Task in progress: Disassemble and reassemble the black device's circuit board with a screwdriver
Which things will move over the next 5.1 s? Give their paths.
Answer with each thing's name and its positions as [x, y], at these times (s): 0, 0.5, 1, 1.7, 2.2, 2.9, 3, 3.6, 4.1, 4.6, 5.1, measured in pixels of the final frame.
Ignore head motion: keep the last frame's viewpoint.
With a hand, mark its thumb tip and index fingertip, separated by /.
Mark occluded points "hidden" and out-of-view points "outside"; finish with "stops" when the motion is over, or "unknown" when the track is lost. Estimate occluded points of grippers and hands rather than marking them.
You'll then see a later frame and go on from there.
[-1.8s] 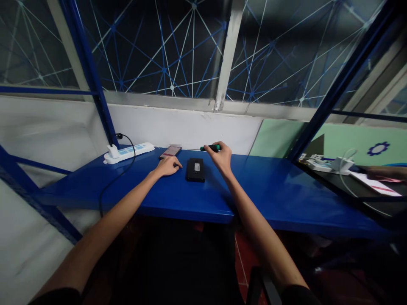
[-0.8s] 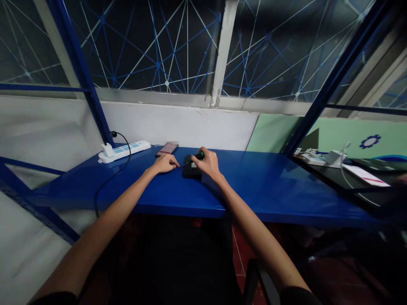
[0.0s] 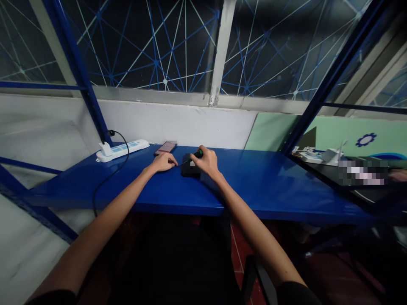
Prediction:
green and black screwdriver: [195, 156] [194, 156] [226, 164] [216, 185] [205, 191] [205, 190] [205, 190] [207, 189] [212, 186] [213, 185] [218, 180]
left hand: [172, 164]/[177, 166] [174, 164]/[177, 166] [190, 165]/[194, 158] [187, 164]/[191, 157] [192, 169]/[196, 162] [193, 176]/[196, 162] [194, 176]/[196, 162] [195, 176]/[196, 162] [195, 176]/[196, 162] [194, 176]/[196, 162] [197, 177]/[196, 171]
right hand: [193, 154]/[196, 154] [193, 154]/[196, 154] [229, 159]/[231, 161] [212, 184]/[216, 185] [202, 191]/[204, 191] [202, 189]/[203, 189] [202, 189]/[203, 188] [203, 187]/[206, 188] [207, 182]/[212, 184] [208, 182]/[212, 183] [219, 177]/[223, 180]

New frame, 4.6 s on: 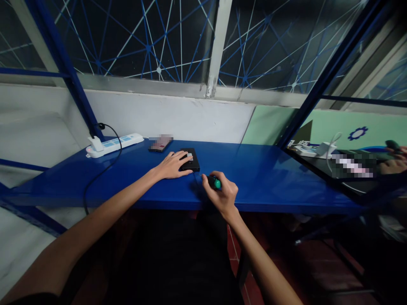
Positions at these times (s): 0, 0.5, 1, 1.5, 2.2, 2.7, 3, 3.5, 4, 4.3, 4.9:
green and black screwdriver: [210, 180] [215, 175] [215, 175] [219, 173] [218, 174] [213, 182] [208, 182] [208, 182] [205, 184] stops
left hand: [191, 171]/[193, 157] [194, 172]/[193, 166] [192, 167]/[192, 168] [192, 166]/[194, 165] [192, 167]/[194, 166] [191, 171]/[193, 160] [192, 171]/[193, 160] [192, 171]/[192, 160] [192, 171]/[193, 161] [197, 174]/[196, 170] [200, 181]/[201, 178]
right hand: [205, 177]/[210, 178] [216, 172]/[220, 175] [216, 172]/[220, 175] [223, 169]/[226, 172] [221, 170]/[224, 173] [209, 178]/[214, 180] [204, 181]/[208, 182] [202, 182]/[206, 182] [200, 183]/[207, 189] [198, 183]/[207, 187] [196, 185]/[205, 182]

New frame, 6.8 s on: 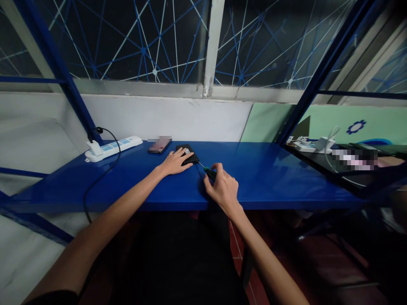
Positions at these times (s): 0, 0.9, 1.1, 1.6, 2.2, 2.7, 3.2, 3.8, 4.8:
right hand: [207, 174]/[213, 170] [208, 170]/[215, 172] [210, 174]/[214, 169] [209, 175]/[215, 169] [210, 174]/[215, 169] [207, 176]/[214, 170] [205, 175]/[214, 171] [208, 176]/[213, 169] [211, 170]/[216, 178]

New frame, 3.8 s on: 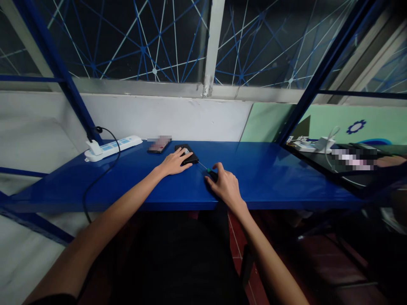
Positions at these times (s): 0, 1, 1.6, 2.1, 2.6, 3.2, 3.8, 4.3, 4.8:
green and black screwdriver: [211, 173] [212, 172] [211, 173] [211, 173] [212, 174] [212, 173] [213, 166] [204, 164] [204, 166]
black device with yellow stripes: [186, 155] [186, 155] [186, 155] [186, 155] [186, 156] [186, 156] [186, 153] [167, 160] [163, 167]
right hand: [208, 176]/[213, 169] [211, 170]/[216, 178] [209, 173]/[214, 175] [210, 173]/[214, 176] [210, 173]/[215, 176] [210, 173]/[215, 178] [210, 167]/[215, 174] [203, 165]/[205, 169] [204, 170]/[206, 167]

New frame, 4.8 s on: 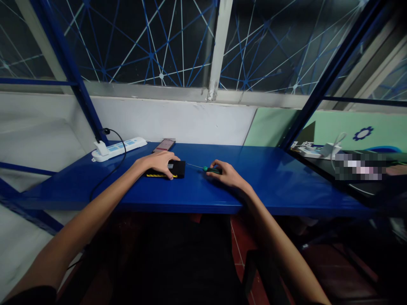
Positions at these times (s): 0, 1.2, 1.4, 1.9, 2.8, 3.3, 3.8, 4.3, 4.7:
left hand: [173, 177]/[180, 161] [181, 178]/[182, 166] [182, 179]/[183, 167] [182, 177]/[184, 168] [184, 169]/[182, 166] stops
right hand: [208, 173]/[210, 170] [210, 159]/[212, 167] [210, 162]/[215, 163] [211, 162]/[215, 163] [213, 158]/[217, 165] [212, 159]/[217, 165] [213, 159]/[219, 167] [211, 163]/[217, 165] [211, 161]/[222, 172]

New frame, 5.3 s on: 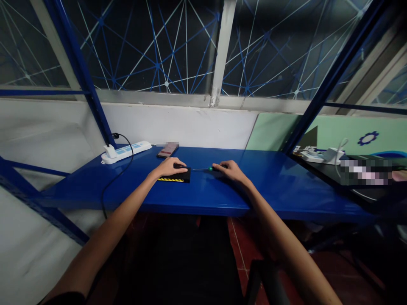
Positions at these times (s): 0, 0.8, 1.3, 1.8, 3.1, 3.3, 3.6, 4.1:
left hand: [186, 169]/[186, 167] [183, 165]/[187, 164] [181, 163]/[183, 162] [187, 166]/[187, 166] [183, 164]/[188, 162] [184, 164]/[187, 163] [183, 164]/[184, 166] [180, 159]/[178, 164]
right hand: [213, 165]/[223, 173] [208, 165]/[213, 170] [209, 162]/[214, 168] [207, 164]/[210, 169] [207, 165]/[211, 170] [209, 164]/[212, 169] [217, 169]/[220, 175] [218, 174]/[221, 179]

